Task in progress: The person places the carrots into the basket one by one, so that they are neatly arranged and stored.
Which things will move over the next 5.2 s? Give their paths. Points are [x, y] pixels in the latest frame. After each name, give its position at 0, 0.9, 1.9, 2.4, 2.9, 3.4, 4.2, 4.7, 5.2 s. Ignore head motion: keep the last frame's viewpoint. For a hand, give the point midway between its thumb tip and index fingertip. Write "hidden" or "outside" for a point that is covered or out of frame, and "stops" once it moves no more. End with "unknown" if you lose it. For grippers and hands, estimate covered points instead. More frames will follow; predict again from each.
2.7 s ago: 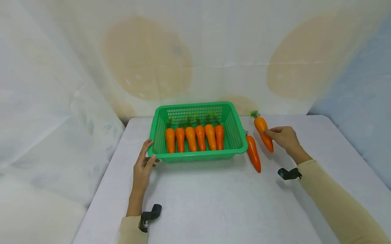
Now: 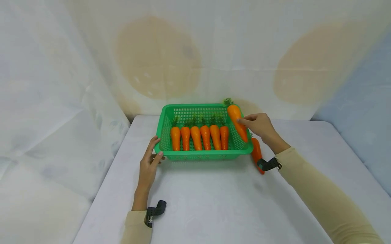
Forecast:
orange toy carrot: [238, 122] [217, 131] [211, 137] stops
orange toy carrot: [257, 155] [257, 155] [257, 155] [257, 155] [257, 155] [257, 155] [259, 153] [265, 144] [264, 137]
right hand: [240, 120] [220, 129] [218, 131] [243, 124] [259, 133] [261, 143] [260, 148] [266, 138] [266, 128]

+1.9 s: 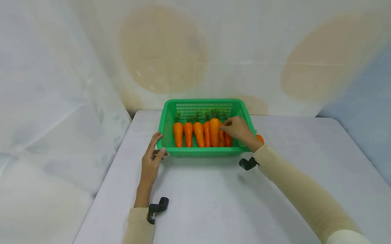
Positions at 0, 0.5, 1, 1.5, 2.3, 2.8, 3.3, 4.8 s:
orange toy carrot: [260, 141] [260, 141] [260, 141] [260, 141] [271, 152] [279, 143] [280, 135] [236, 125]
right hand: [222, 127] [248, 120] [264, 130] [266, 140] [264, 145] [271, 135] [271, 125] [233, 118]

